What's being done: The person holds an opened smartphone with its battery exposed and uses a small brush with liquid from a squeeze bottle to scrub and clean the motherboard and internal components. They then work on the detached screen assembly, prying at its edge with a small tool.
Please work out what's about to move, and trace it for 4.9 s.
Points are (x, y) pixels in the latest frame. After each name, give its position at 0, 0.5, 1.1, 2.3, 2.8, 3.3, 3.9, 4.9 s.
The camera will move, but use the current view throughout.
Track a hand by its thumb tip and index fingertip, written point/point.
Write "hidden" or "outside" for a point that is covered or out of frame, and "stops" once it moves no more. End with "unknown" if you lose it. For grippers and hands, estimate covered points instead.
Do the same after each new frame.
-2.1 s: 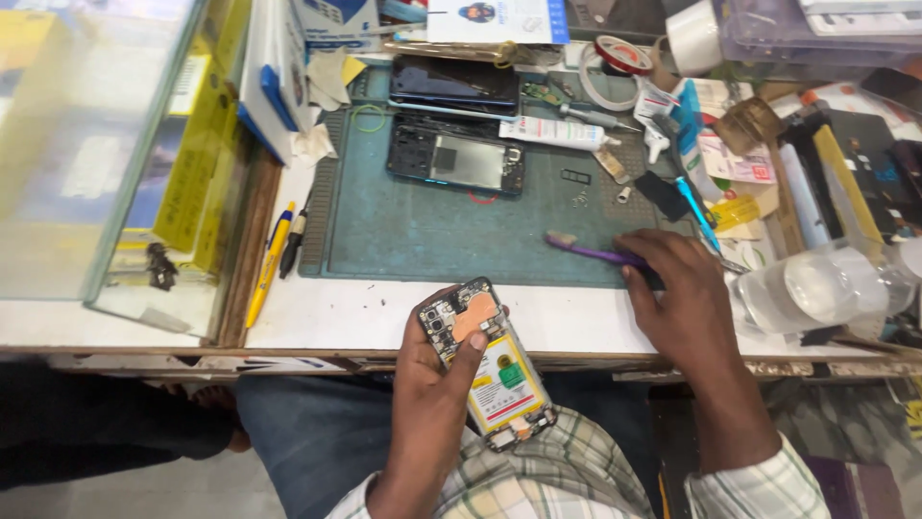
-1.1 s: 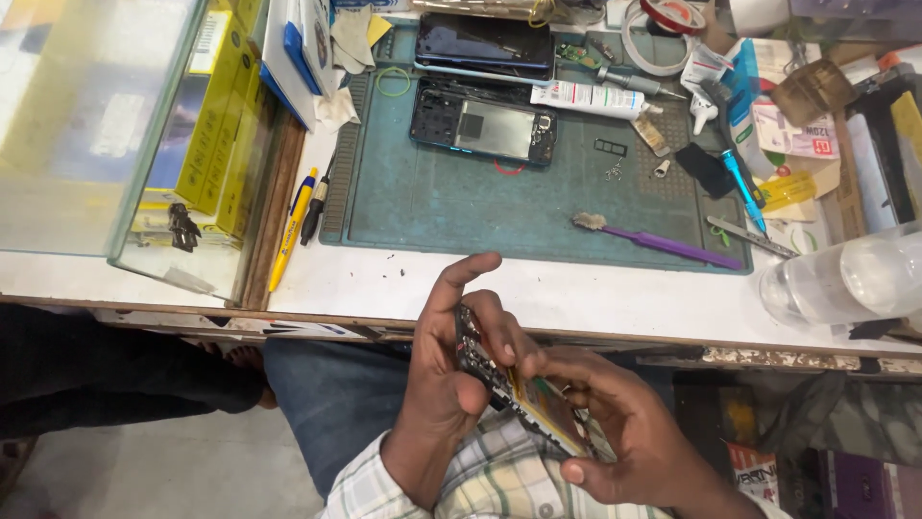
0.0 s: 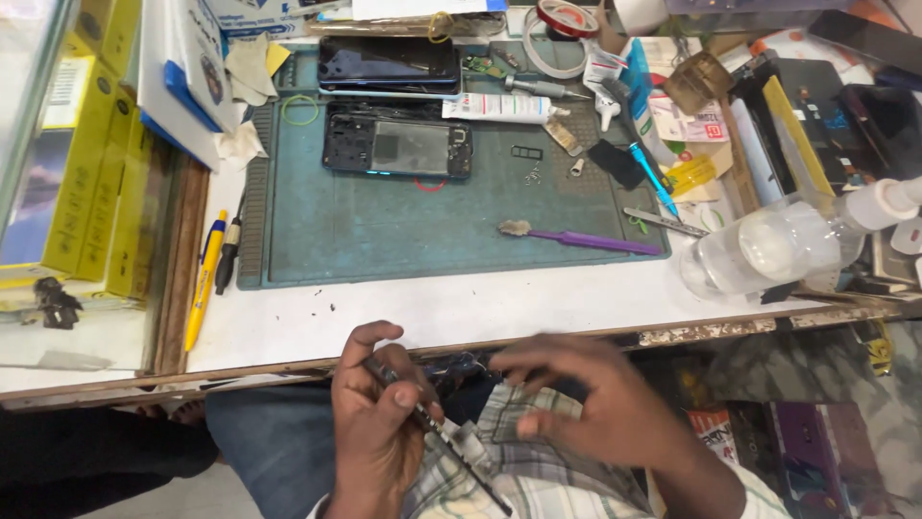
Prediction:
opened smartphone with exposed battery: (436, 432) (417, 465) (395, 476) (385, 490) (398, 462) (400, 479) outside (377, 466)
purple toothbrush: (579, 239) (571, 245) (555, 242) (582, 138) stops
yellow and blue pen: (205, 281) (205, 281) (205, 281) (205, 281) (205, 281) (205, 281) (180, 323) (582, 411)
left hand: (408, 380)/(397, 331) (410, 419)/(403, 361) (387, 433)/(388, 369) (378, 451)/(385, 390) (396, 422)/(399, 363) (404, 431)/(402, 375) (287, 504)/(293, 442) (380, 406)/(371, 359)
right hand: (515, 430)/(500, 365) (605, 264)/(610, 239) (564, 263)/(560, 238) (597, 147)/(599, 139) outside unknown

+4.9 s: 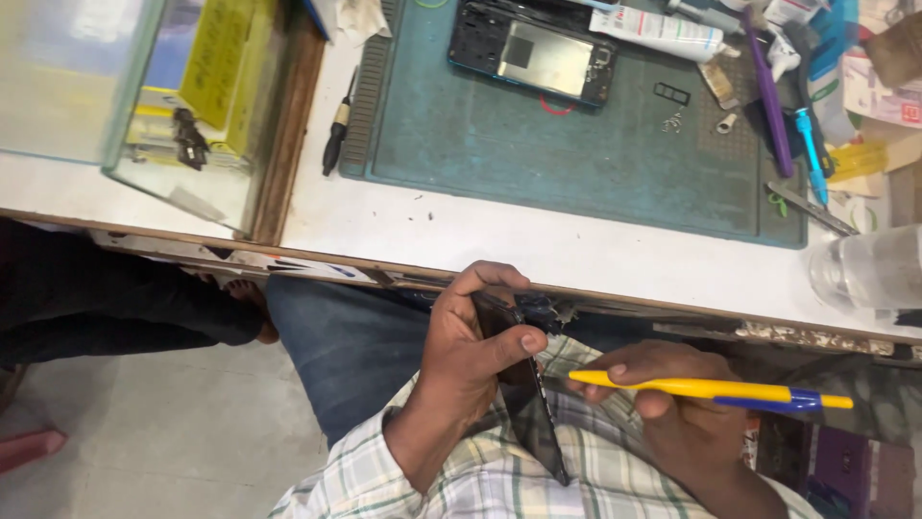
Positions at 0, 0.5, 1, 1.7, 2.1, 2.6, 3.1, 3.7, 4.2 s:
opened smartphone with exposed battery: (521, 391) (546, 412) stops
yellow and blue pen: (709, 389) (707, 418) (715, 433) (714, 434) (711, 437) (711, 414) (704, 422) (708, 429) (695, 412)
left hand: (539, 334)/(523, 285) (564, 342)/(544, 303) (578, 349)/(553, 307) (577, 349)/(554, 308) stops
right hand: (642, 409)/(614, 378) (610, 420)/(608, 391) (612, 429)/(616, 397) (610, 427)/(615, 399) (604, 426)/(609, 399) (615, 412)/(613, 395) (610, 418)/(609, 395) (601, 419)/(610, 398) (600, 411)/(600, 394)

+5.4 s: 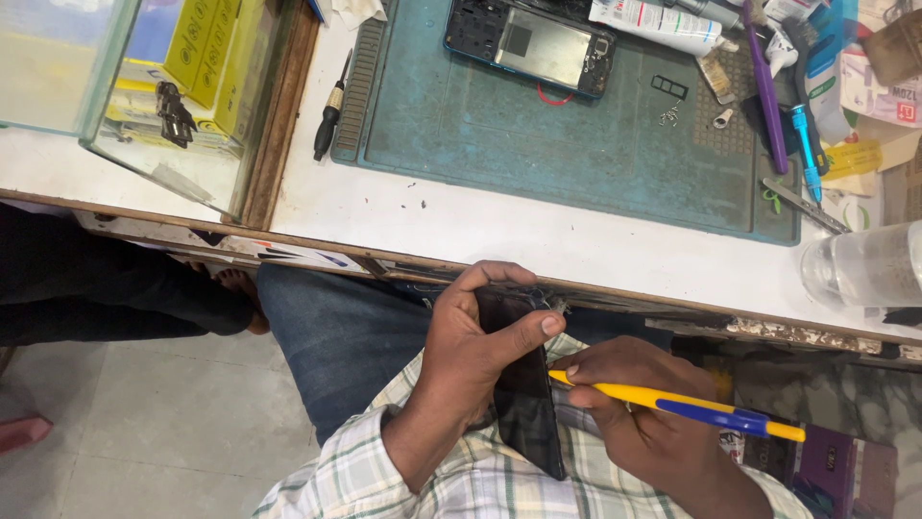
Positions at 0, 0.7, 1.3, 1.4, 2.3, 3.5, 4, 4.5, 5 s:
yellow and blue pen: (674, 405) (666, 398) (670, 395) (669, 394) (666, 396) (655, 395) stops
right hand: (567, 391)/(579, 372) (562, 389)/(574, 368) (564, 387)/(574, 364) (565, 387)/(574, 362) (561, 388)/(569, 366) (553, 386)/(562, 366) stops

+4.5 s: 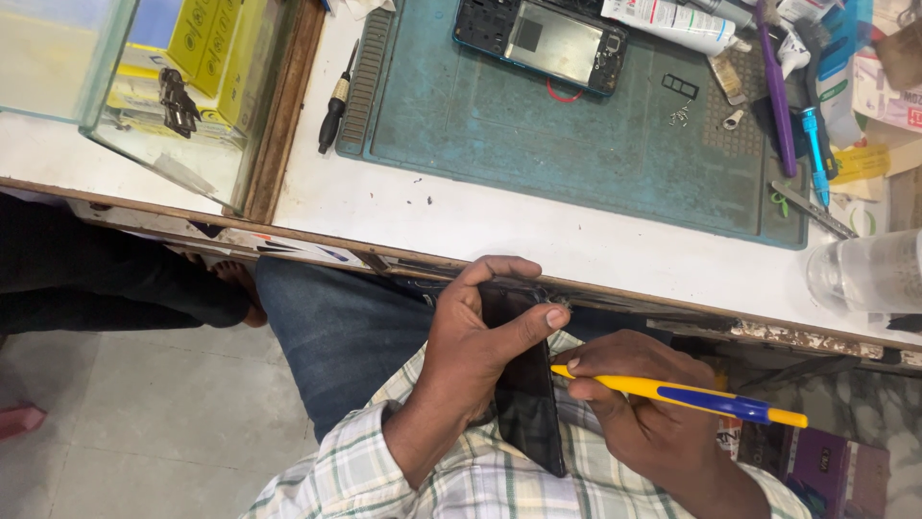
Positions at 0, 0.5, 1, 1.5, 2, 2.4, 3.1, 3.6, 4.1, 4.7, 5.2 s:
opened smartphone with exposed battery: (526, 382) (524, 385) (528, 384) (532, 385) (528, 392) (531, 396) (507, 403) (500, 398) (509, 421) (470, 379) (507, 344)
yellow and blue pen: (678, 395) (675, 397) (678, 396) (705, 390) (710, 224) (713, 190) stops
small black screwdriver: (339, 98) (339, 98) (339, 98) (339, 98) (339, 98) (339, 98) (339, 98) (339, 98) (329, 139) (481, 78) (630, 305)
left hand: (558, 312)/(539, 274) (556, 317)/(538, 279) (559, 314)/(543, 277) (566, 322)/(550, 279) (550, 336)/(534, 278) (555, 335)/(534, 283) (528, 342)/(510, 291) (524, 327)/(506, 281) (520, 340)/(504, 295) (481, 305)/(472, 275) (526, 287)/(504, 262)
right hand: (571, 388)/(580, 365) (569, 391)/(577, 369) (574, 388)/(582, 368) (607, 380)/(609, 365) (703, 246)/(741, 261) (770, 204)/(785, 194) (879, 166)/(875, 169) (797, 157)/(816, 148) (381, 125)/(327, 107) (465, 110)/(452, 57) (602, 319)/(609, 290)

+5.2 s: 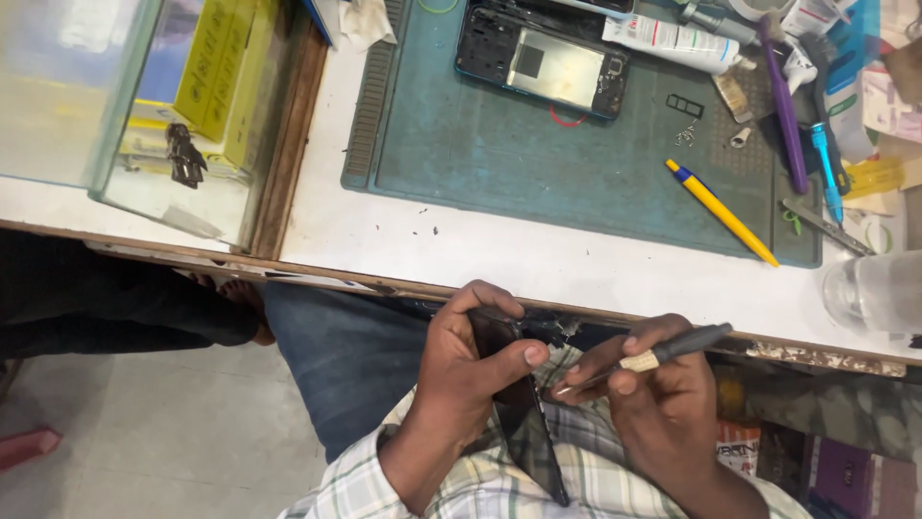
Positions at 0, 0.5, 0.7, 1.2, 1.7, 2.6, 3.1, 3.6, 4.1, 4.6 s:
opened smartphone with exposed battery: (520, 405) (518, 411) (517, 420) (526, 446) (533, 457) (539, 452) stops
small black screwdriver: (645, 359) (637, 375) (635, 378) (638, 400) (643, 407) (645, 404) (642, 397) stops
left hand: (539, 347)/(515, 316) (535, 343)/(512, 320) (532, 348)/(510, 327) (540, 369)/(519, 343) (548, 380)/(526, 353) (553, 374)/(533, 348) stops
right hand: (618, 378)/(623, 345) (589, 390)/(618, 355) (586, 396)/(609, 369) (593, 423)/(617, 398) (601, 432)/(625, 409) (603, 427)/(627, 402) (597, 423)/(622, 395) stops

